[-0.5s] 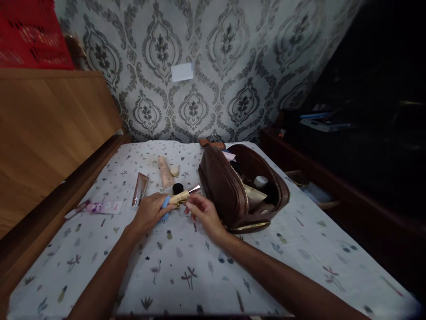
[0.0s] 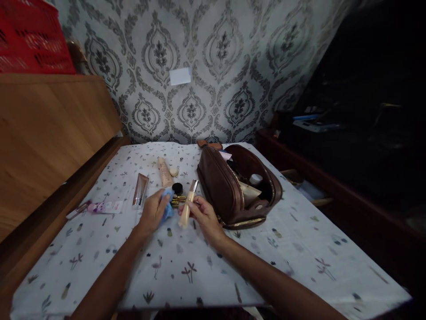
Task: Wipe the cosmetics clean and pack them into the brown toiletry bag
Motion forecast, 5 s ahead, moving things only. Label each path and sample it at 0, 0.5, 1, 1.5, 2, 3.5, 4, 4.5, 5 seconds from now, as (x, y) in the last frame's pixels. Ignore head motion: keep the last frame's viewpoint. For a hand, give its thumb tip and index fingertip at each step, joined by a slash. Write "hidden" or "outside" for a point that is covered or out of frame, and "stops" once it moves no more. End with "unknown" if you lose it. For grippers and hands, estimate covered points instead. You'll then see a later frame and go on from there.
blue wiping cloth: (168, 202) (167, 223) (165, 221) (170, 207) (173, 210) (165, 210) (180, 209) (218, 194) (235, 199)
slim beige tube with silver cap: (189, 203) (176, 218) (179, 222) (180, 221) (178, 208) (183, 205) (212, 211) (262, 199) (306, 162)
left hand: (169, 194)/(169, 202) (174, 197)/(170, 210) (168, 193)/(169, 207) (173, 194)/(180, 203) (181, 200)/(186, 211) (178, 211)/(175, 205) (196, 212)/(187, 205) (234, 199)/(227, 192) (228, 196)/(240, 183)
right hand: (186, 201)/(186, 204) (174, 223)/(179, 224) (177, 220)/(178, 225) (180, 215)/(178, 221) (179, 213)/(177, 218) (199, 204)/(195, 197) (238, 211)/(237, 214) (299, 197)/(291, 196) (336, 162)/(334, 159)

